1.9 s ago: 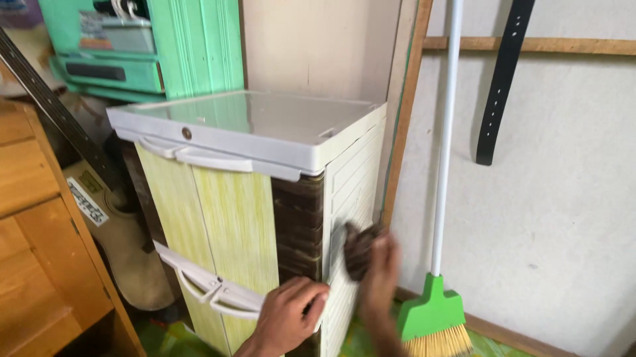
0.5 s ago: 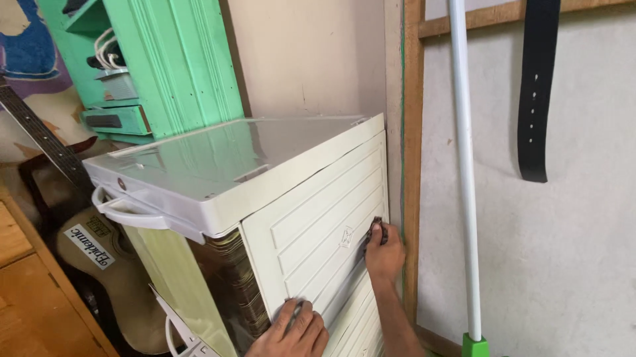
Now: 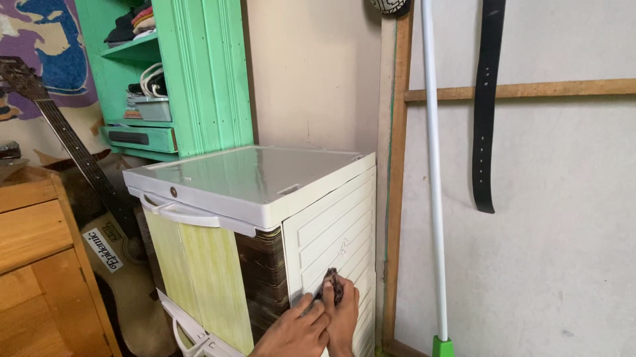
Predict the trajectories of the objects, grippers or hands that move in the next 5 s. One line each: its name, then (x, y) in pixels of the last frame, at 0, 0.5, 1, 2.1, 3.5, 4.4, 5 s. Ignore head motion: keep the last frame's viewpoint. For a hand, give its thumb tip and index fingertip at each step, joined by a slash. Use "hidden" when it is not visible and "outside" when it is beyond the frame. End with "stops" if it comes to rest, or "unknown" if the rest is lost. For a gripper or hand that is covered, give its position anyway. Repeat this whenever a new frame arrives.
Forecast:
leopard-print cleaning cloth: (333, 286) (307, 267) (339, 206) (361, 180) (329, 264) (355, 219) (365, 206)
left hand: (318, 339)/(316, 326) (293, 263)/(296, 245) (315, 217)/(318, 205) (332, 187)/(335, 186) (320, 241)/(320, 230) (338, 212)/(337, 209) (346, 210)/(345, 205)
right hand: (330, 282)/(336, 281) (300, 263)/(305, 242) (333, 203)/(337, 197) (362, 178)/(363, 179) (321, 258)/(322, 250) (352, 215)/(352, 207) (359, 201)/(362, 199)

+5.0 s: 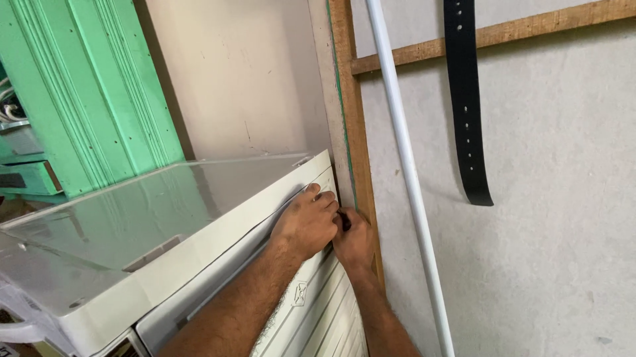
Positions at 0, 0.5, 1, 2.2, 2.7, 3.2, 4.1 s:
leopard-print cleaning cloth: (344, 220) (341, 238) (325, 290) (328, 299) (349, 238) (349, 242) (338, 294)
left hand: (319, 232)/(317, 224) (315, 243)/(310, 240) (311, 268)/(302, 265) (305, 297)/(304, 281) (317, 280)/(319, 261) (310, 290)/(314, 262) (301, 341)/(292, 321)
right hand: (335, 215)/(339, 210) (339, 240)/(339, 228) (319, 285)/(319, 278) (321, 291)/(322, 270) (346, 235)/(349, 227) (347, 240)/(349, 242) (339, 293)/(342, 296)

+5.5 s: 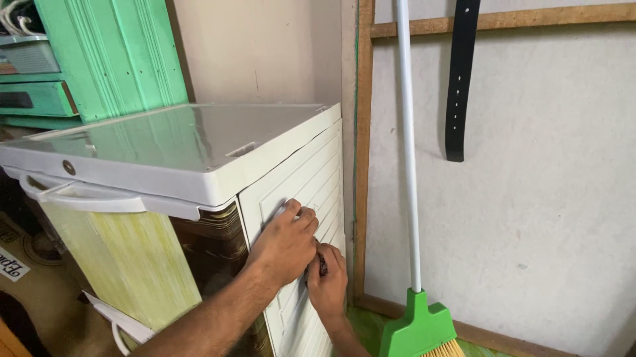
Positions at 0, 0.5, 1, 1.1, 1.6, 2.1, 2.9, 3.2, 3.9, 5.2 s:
leopard-print cleaning cloth: (321, 262) (327, 214) (328, 216) (328, 222) (308, 287) (308, 290) (323, 223) (327, 204) (314, 257) (283, 331)
left hand: (298, 254)/(294, 237) (302, 232)/(296, 223) (304, 236)/(299, 226) (304, 240)/(300, 229) (310, 259)/(304, 248) (293, 269)/(286, 254) (302, 233)/(301, 221) (308, 231)/(304, 225) (310, 237)/(305, 230) (278, 300)/(277, 287)
right hand: (315, 256)/(315, 245) (329, 210)/(328, 205) (330, 216)/(330, 211) (325, 222)/(327, 217) (299, 281)/(299, 272) (307, 276)/(311, 264) (302, 220)/(314, 209) (321, 204)/(324, 196) (309, 248)/(311, 239) (279, 326)/(283, 318)

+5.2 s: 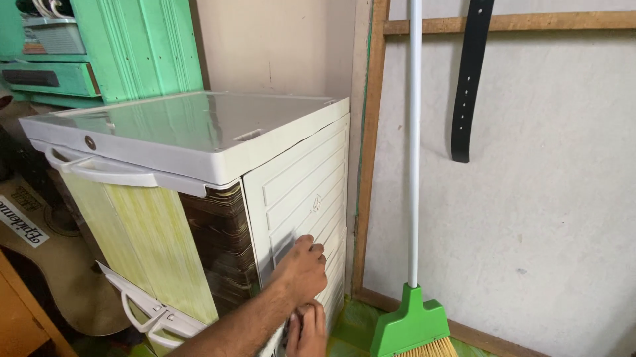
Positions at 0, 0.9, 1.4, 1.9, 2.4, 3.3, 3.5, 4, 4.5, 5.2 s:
leopard-print cleaning cloth: (298, 319) (342, 232) (340, 305) (285, 355) outside outside outside outside outside outside
left hand: (298, 289)/(296, 276) (320, 297)/(312, 285) unknown
right hand: (295, 315)/(299, 307) (343, 220)/(344, 219) (329, 288)/(331, 289) unknown

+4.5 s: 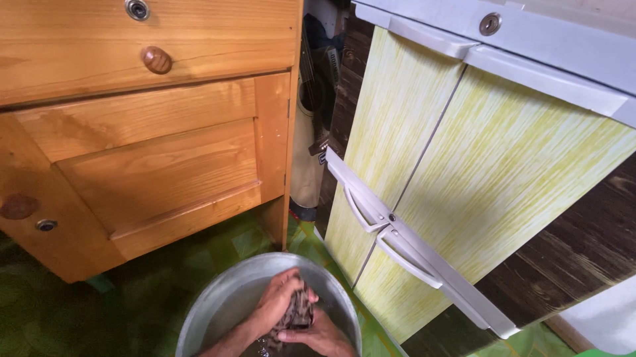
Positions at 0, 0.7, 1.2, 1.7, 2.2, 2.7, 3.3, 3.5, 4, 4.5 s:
leopard-print cleaning cloth: (293, 313) (295, 299) (311, 254) (311, 247) (304, 250) (302, 282) (293, 300) (290, 306) (289, 301) (291, 309)
left hand: (304, 284)/(307, 288) (317, 263)/(305, 269) (317, 252)/(309, 255) (316, 244)/(306, 246) (312, 250)/(302, 243) (284, 308)/(315, 288) (281, 300)/(280, 292) (281, 307)/(281, 300) (279, 302)/(285, 285) (277, 316)/(286, 289)
right hand: (283, 340)/(283, 312) (280, 304)/(280, 293) (278, 276)/(281, 272) (280, 274)/(282, 264) (279, 287)/(281, 281) (277, 321)/(289, 318) (286, 317)/(290, 302) (294, 316)/(297, 311) (287, 312)/(297, 292) (285, 327)/(291, 302)

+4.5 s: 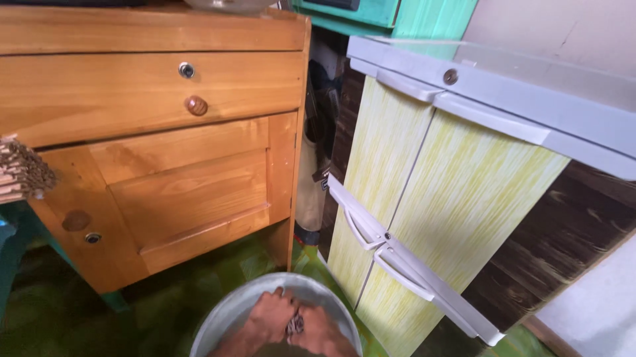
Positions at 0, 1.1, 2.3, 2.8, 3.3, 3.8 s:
left hand: (281, 331)/(290, 305) (309, 257)/(310, 228) (372, 83)/(358, 36) (382, 65)/(361, 25) (392, 47)/(367, 17) (387, 45)/(364, 14)
right hand: (289, 340)/(295, 316) (351, 265)/(351, 239) (408, 100)/(416, 47) (442, 78)/(436, 31) (471, 67)/(460, 25) (487, 56)/(468, 14)

